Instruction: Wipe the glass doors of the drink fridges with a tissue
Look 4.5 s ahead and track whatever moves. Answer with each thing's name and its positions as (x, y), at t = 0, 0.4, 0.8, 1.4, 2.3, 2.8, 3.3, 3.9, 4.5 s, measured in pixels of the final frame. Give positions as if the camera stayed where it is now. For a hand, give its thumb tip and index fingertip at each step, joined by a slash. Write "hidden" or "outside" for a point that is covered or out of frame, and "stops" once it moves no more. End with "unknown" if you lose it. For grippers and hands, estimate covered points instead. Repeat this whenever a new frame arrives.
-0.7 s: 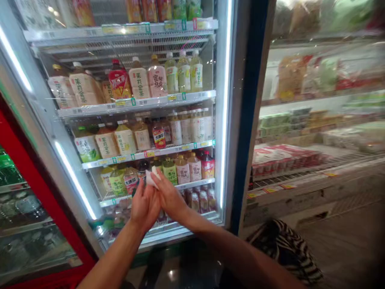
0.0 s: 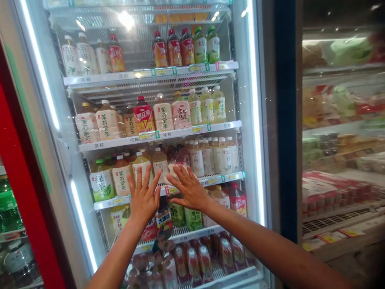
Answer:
white tissue: (177, 173) (177, 165) (183, 169) (185, 172) (184, 171) (196, 171) (216, 160) (225, 168) (181, 166)
left hand: (159, 187)/(160, 171) (166, 182)/(165, 167) (165, 183)/(165, 169) (165, 190)/(165, 176) (164, 195)/(165, 182) (174, 192)/(176, 177) (188, 184)/(190, 169) (189, 183)/(190, 167) (159, 189)/(157, 174)
right hand: (167, 198)/(165, 172) (169, 192)/(168, 166) (172, 191)/(177, 166) (172, 189)/(179, 167) (174, 190)/(180, 174) (182, 185)/(191, 166) (197, 176)/(210, 158) (208, 174)/(220, 156) (168, 184)/(177, 163)

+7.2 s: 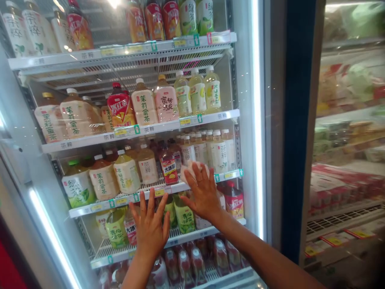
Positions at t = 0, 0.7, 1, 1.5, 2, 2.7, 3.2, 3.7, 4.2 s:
white tissue: (192, 173) (133, 190) (124, 192) (155, 181) (194, 198) (213, 196) (185, 181) (143, 203) (144, 193)
left hand: (168, 212)/(167, 194) (119, 221)/(111, 207) (107, 222)/(96, 208) (117, 226)/(109, 211) (168, 224)/(168, 206) (182, 220)/(183, 202) (154, 216)/(150, 199) (126, 225)/(116, 209) (120, 228)/(109, 213)
right hand: (179, 200)/(185, 176) (127, 222)/(120, 195) (123, 225)/(109, 198) (150, 216)/(140, 191) (188, 219)/(182, 195) (200, 207)/(207, 187) (173, 205)/(181, 185) (134, 219)/(135, 197) (132, 221)/(133, 199)

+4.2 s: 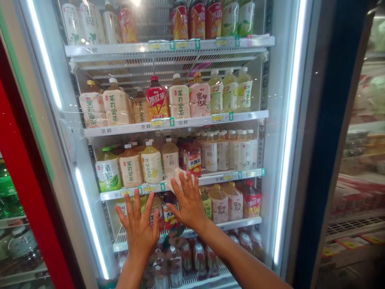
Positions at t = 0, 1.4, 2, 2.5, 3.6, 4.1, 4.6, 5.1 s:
white tissue: (180, 180) (219, 119) (164, 118) (150, 89) (234, 109) (272, 87) (190, 117) (151, 113)
left hand: (156, 210)/(153, 193) (177, 145)/(185, 122) (147, 131)/(147, 107) (128, 133)/(125, 108) (213, 122)/(227, 94) (215, 125)/(223, 103) (163, 137)/(171, 114) (129, 149)/(130, 126)
right hand: (167, 205)/(173, 183) (208, 147)/(216, 116) (162, 145)/(155, 111) (147, 131)/(138, 100) (230, 134)/(228, 104) (248, 121)/(265, 88) (186, 143)/(185, 107) (150, 148)/(141, 118)

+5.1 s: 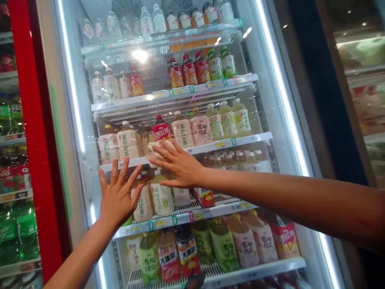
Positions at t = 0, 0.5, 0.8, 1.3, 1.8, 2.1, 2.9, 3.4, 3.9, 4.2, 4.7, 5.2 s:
white tissue: (158, 151) (163, 169) (175, 187) (185, 187) (179, 214) (166, 201) (170, 188) (219, 201) (229, 205) (189, 188) (146, 204) (147, 194)
left hand: (140, 185)/(140, 165) (158, 191)/(154, 170) (179, 208)/(164, 185) (203, 195)/(197, 175) (193, 217)/(198, 199) (186, 217)/(184, 199) (192, 202)/(187, 183) (231, 218)/(243, 197) (239, 221)/(255, 204) (203, 203)/(210, 181) (162, 214)/(164, 196) (168, 204)/(171, 185)
right hand: (159, 183)/(149, 156) (166, 206)/(155, 178) (177, 216)/(166, 194) (223, 204)/(210, 190) (211, 206)/(213, 182) (211, 210)/(216, 189) (213, 219)/(215, 196) (252, 203)/(259, 180) (251, 205)/(260, 183) (254, 207)/(260, 184) (195, 189)/(190, 167) (192, 194)/(188, 166)

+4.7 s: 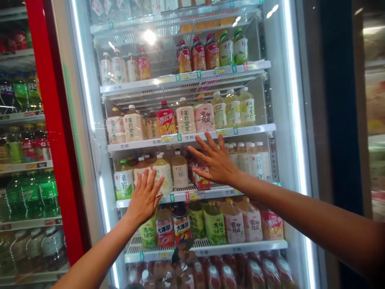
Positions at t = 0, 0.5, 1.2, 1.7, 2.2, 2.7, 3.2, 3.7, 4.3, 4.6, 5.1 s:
white tissue: (147, 178) (149, 170) (207, 154) (203, 163) (182, 181) (178, 184) (176, 174) (190, 186) (191, 220) (163, 200) (150, 196)
left hand: (161, 189)/(163, 172) (167, 181)/(170, 164) (216, 165)/(226, 145) (213, 177)/(229, 161) (194, 191)/(198, 173) (191, 200)/(197, 184) (188, 196)/(199, 180) (200, 201)/(211, 184) (197, 232)/(209, 215) (174, 214)/(182, 196) (159, 206)/(162, 190)
right hand: (193, 169)/(189, 148) (190, 174)/(187, 148) (242, 165)/(252, 138) (240, 169)/(251, 142) (224, 190)/(245, 167) (223, 204)/(236, 182) (221, 206)/(229, 186) stops

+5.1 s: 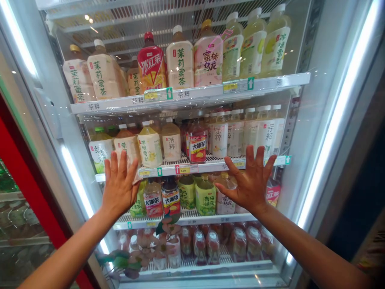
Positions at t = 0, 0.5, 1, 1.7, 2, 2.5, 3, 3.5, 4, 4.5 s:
white tissue: (123, 169) (135, 176) (168, 193) (183, 136) (176, 149) (153, 127) (134, 139) (120, 149) (142, 154) (185, 179)
left hand: (138, 180)/(136, 162) (147, 183)/(146, 164) (175, 200)/(186, 182) (193, 161)/(207, 135) (186, 169)/(201, 147) (170, 149)/(176, 123) (154, 160)/(155, 137) (139, 165)/(134, 144) (159, 168)/(158, 146) (191, 183)/(206, 163)

